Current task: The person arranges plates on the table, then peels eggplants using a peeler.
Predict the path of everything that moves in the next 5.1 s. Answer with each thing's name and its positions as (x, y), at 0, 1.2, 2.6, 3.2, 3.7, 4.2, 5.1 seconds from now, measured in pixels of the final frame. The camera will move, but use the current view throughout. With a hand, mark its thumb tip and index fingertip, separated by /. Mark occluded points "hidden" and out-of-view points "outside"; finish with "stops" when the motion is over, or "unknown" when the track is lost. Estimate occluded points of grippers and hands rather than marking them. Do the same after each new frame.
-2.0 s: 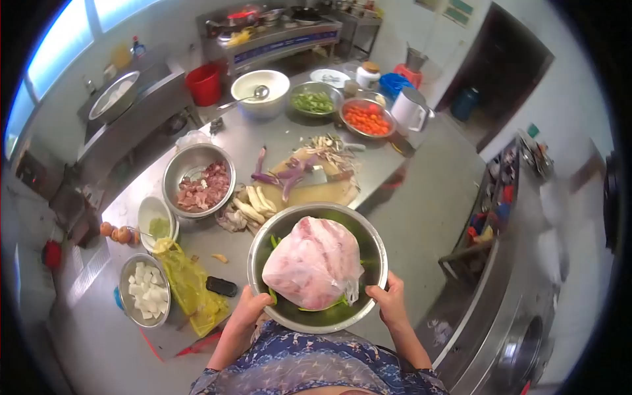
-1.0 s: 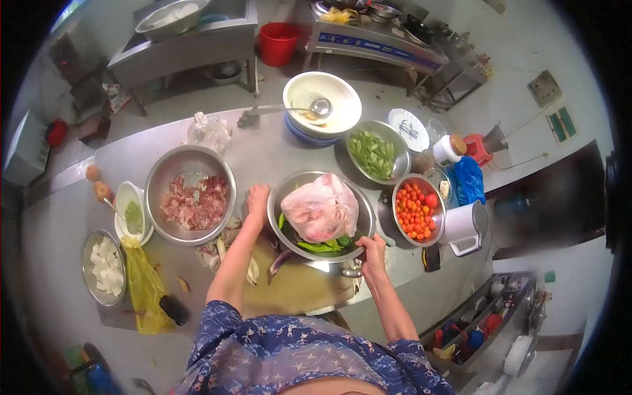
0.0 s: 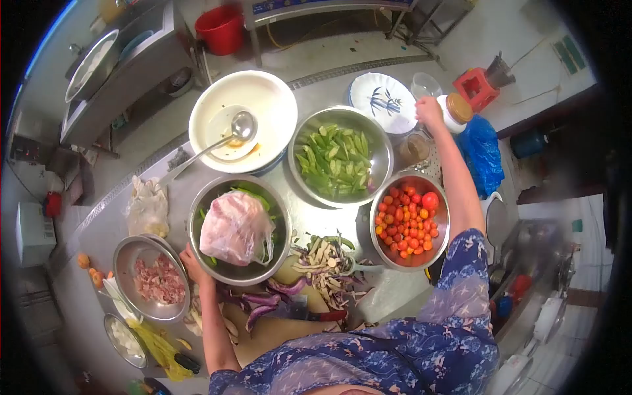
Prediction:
white plate with blue bamboo pattern: (382, 102) (387, 99) (388, 296) (403, 318) (388, 298) (380, 292) (381, 291)
white plate with blue bamboo pattern: hidden (383, 102) (370, 321) (389, 333) (382, 308) (380, 300) (369, 305)
left hand: (200, 250)/(189, 243) (197, 248)/(189, 247) (228, 302)/(224, 293) (353, 291)/(354, 282) (334, 260)/(354, 251) (333, 261)/(339, 242) (241, 287)/(234, 281)
right hand: (417, 104)/(416, 107) (410, 101)/(408, 101) (423, 299)/(419, 290) (417, 335)/(414, 326) (402, 317)/(400, 308) (408, 296)/(407, 290) (417, 295)/(418, 294)

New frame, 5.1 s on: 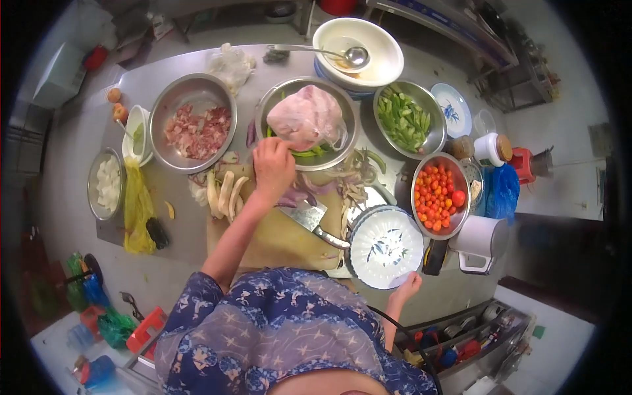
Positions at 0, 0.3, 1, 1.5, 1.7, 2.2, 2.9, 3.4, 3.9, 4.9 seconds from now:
meat in a clear plastic bag: (306, 118) (302, 113) (256, 89) (153, 188) (158, 201) (158, 196) (160, 189) stops
white plate with blue bamboo pattern: (386, 248) (385, 246) (383, 247) (387, 247) (388, 246) (394, 262) (370, 215) (371, 207) stops
large dark green pepper: hidden hidden (312, 121) (312, 121) (312, 121) (312, 121) (312, 121) (312, 121) (302, 128) (321, 116)
left hand: (294, 158)/(294, 146) (323, 124)/(320, 105) (240, 38)/(237, 56) (115, 153)/(120, 171) (115, 179)/(120, 190) (165, 160)/(160, 148) (300, 111)/(317, 100) (288, 119)/(295, 102) (293, 120)/(282, 112) (318, 146)/(306, 119)
right hand: (413, 271)/(413, 271) (409, 265)/(413, 264) (406, 264)/(411, 263) (416, 260)/(417, 257) (418, 256)/(419, 252) (417, 275)/(414, 271) (405, 224)/(402, 220) (402, 222)/(404, 220) (353, 173)/(352, 164) (315, 132)/(323, 128)

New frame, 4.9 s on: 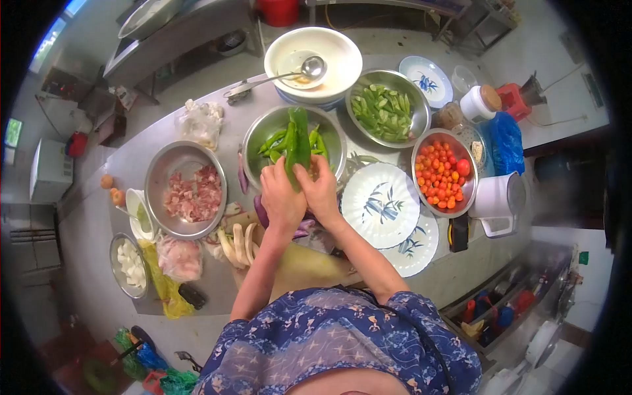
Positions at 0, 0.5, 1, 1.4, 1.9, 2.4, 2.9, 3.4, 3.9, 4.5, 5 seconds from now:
white plate with blue bamboo pattern: (380, 204) (380, 204) (380, 204) (380, 204) (380, 203) (382, 202) (371, 216) (250, 278) (209, 310) (230, 313) (225, 293)
pale green peeler: (383, 188) (383, 188) (383, 188) (383, 188) (383, 188) (383, 188) (383, 188) (383, 188) (383, 188) (379, 177) (376, 168)
left hand: (304, 178)/(283, 158) (301, 177)/(275, 159) (232, 208)/(225, 201) (264, 264)/(261, 256) (278, 251)/(275, 239) (348, 225)/(348, 225) (328, 244)/(324, 230) (238, 317)/(229, 303) (222, 336)/(219, 329) (233, 341)/(229, 333) (233, 321)/(229, 314)
right hand: (296, 168)/(304, 158) (351, 130)/(346, 144) (368, 158)/(367, 153) (343, 164)/(341, 151) (358, 239)/(358, 224) (411, 221)/(417, 211) (399, 240)/(406, 224) (349, 228)/(341, 225) (429, 225)/(427, 222) (393, 181)/(387, 172) (387, 178)/(387, 171)

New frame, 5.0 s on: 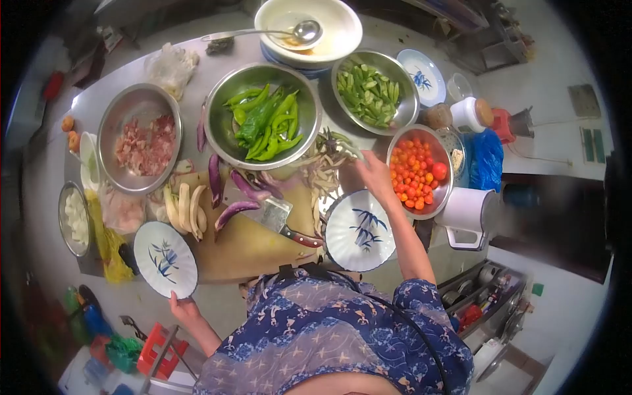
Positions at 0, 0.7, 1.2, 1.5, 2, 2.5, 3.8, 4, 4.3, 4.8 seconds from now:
white plate with blue bamboo pattern: (166, 260) (167, 267) (170, 265) (171, 260) (166, 241) (159, 245) stops
pale green peeler: (349, 149) (304, 176) (358, 134) (381, 117) (389, 121) (338, 176) (298, 185) (299, 191) (310, 201) (300, 199)
long curved purple eggplant: (235, 209) (235, 209) (235, 209) (235, 209) (235, 209) (235, 209) (280, 173) (283, 155) (281, 161) (262, 185)
left hand: (172, 292)/(169, 283) (159, 296)/(164, 284) (164, 308)/(171, 289) (163, 291)/(163, 282) (157, 277)/(157, 269) (151, 278)/(143, 281) (275, 165)/(281, 155) (285, 150)/(288, 140) (274, 154)/(280, 143) (250, 184)/(260, 174)
right hand: (359, 162)/(360, 155) (315, 191)/(309, 178) (390, 126)/(394, 122) (393, 126)/(391, 127) (402, 128)/(394, 122) (362, 179)/(342, 158) (315, 197)/(311, 184) (315, 205)/(313, 186) (323, 217)/(320, 207) (293, 213)/(297, 203)

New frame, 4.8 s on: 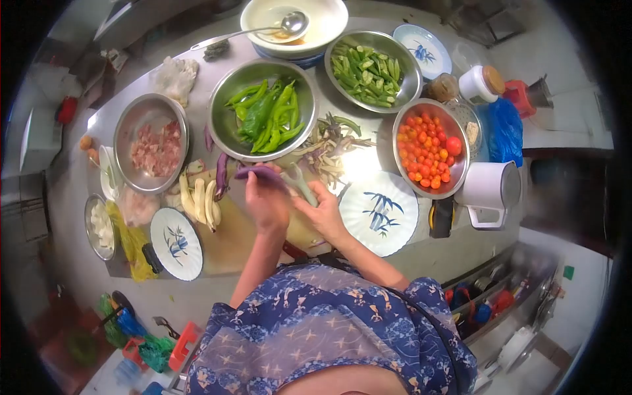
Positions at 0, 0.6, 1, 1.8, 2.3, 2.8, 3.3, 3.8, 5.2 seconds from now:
pale green peeler: (300, 185) (302, 203) (289, 219) (287, 188) (254, 190) (281, 220) (291, 190) (291, 209) (306, 183)
long curved purple eggplant: (265, 175) (294, 223) (302, 238) (263, 179) (244, 164) (265, 193) (276, 157) (268, 152) (274, 166)
left hand: (250, 174)/(260, 164) (299, 228)/(296, 211) (307, 247)/(300, 239) (243, 190)/(246, 179) (233, 163)/(243, 148) (246, 173)/(255, 169) (277, 152)/(281, 149) (250, 130)/(268, 122) (257, 151)/(276, 147)
right hand: (293, 199)/(298, 189) (298, 217)/(306, 210) (296, 228)/(300, 239) (284, 202)/(287, 198) (277, 197)/(266, 177) (298, 229)/(292, 212) (307, 200)/(302, 180) (308, 221)/(305, 200) (303, 198)/(300, 192)

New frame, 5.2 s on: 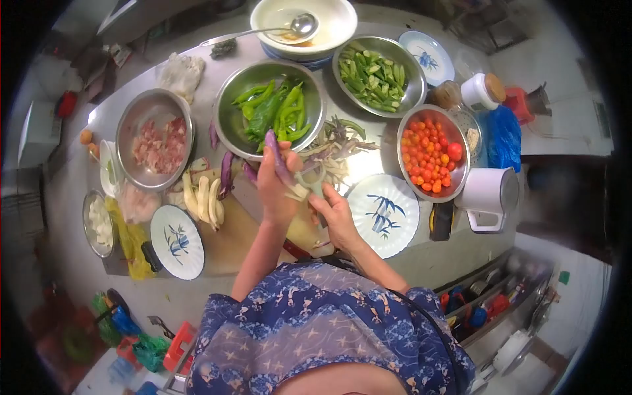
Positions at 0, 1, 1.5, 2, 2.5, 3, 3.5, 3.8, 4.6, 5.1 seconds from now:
pale green peeler: (315, 184) (306, 189) (290, 220) (308, 194) (314, 223) (305, 170) stops
long curved purple eggplant: (281, 166) (274, 175) (290, 187) (284, 192) (270, 177) (231, 211) (234, 230) (257, 228) (258, 227) (217, 229)
cleaver with red-brown handle: (265, 217) (265, 217) (265, 217) (265, 217) (265, 217) (265, 217) (246, 207) (267, 206) (262, 209) (273, 227)
left hand: (268, 150)/(287, 146) (251, 156)/(270, 154) (284, 163)/(299, 173) (269, 167)/(284, 168) (269, 171)/(272, 165) (213, 213)/(218, 208) (223, 239)/(225, 236) (252, 232)/(251, 227) (262, 227)/(258, 222) (209, 238)/(212, 223)
right hand: (311, 198)/(308, 192) (300, 208)/(297, 200) (299, 227)/(301, 218) (300, 214)/(299, 210) (303, 196)/(297, 198) (310, 190)/(310, 169) (298, 231)/(289, 211) (319, 235)/(318, 223) (298, 224)/(302, 219) (325, 241)/(324, 230)

